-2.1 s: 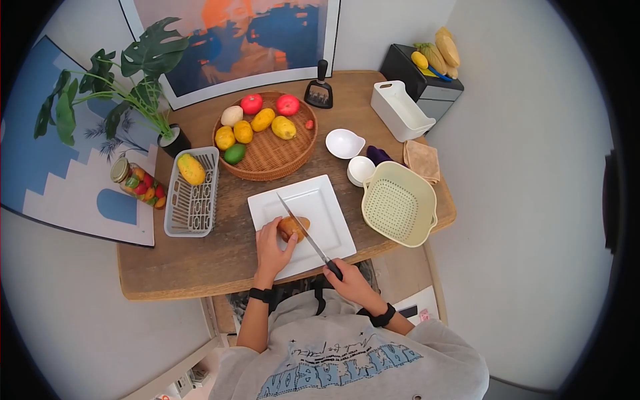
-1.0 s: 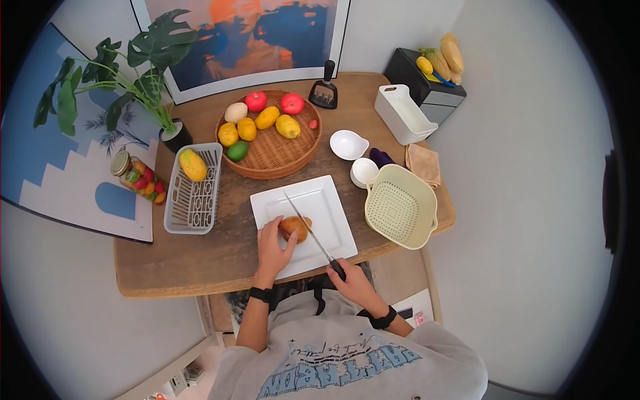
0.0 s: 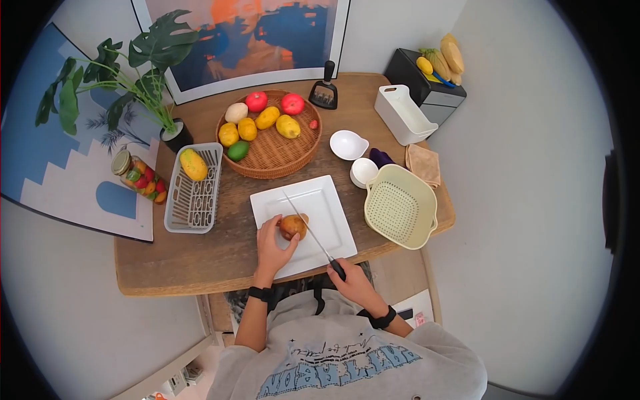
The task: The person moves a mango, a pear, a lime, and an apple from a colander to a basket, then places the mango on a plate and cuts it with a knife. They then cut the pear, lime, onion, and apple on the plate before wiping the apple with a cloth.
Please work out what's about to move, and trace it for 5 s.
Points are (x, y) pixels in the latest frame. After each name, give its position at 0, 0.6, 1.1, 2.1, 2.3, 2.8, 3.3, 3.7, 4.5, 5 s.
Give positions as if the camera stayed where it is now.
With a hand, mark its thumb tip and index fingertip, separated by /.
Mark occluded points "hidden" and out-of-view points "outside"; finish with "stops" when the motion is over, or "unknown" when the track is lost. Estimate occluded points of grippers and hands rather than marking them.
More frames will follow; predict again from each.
kitchen knife with black handle: (316, 238) (317, 240) (318, 241) (317, 240) (318, 239) (319, 239) (319, 238) (316, 232) (314, 217) (317, 215)
right hand: (330, 270)/(333, 268) (332, 270)/(333, 268) (333, 271)/(335, 268) (332, 271)/(333, 267) (332, 271)/(333, 267) (332, 269)/(333, 267) (331, 265)/(333, 263) (329, 262)/(332, 262) (323, 246)/(325, 248) (323, 242)/(325, 247)

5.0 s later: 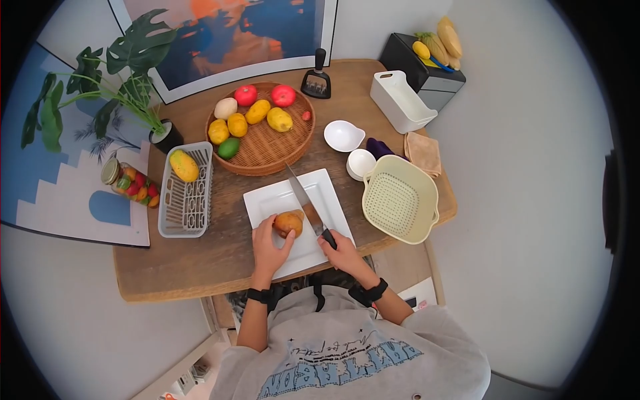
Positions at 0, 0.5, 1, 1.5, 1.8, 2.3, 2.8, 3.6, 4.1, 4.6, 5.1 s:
kitchen knife with black handle: (313, 212) (309, 214) (305, 211) (307, 207) stops
right hand: (320, 239)/(323, 244) (316, 244)/(319, 243) (314, 241)/(318, 240) (314, 237)/(319, 238) (313, 237)/(318, 238) (313, 236)/(318, 237) stops

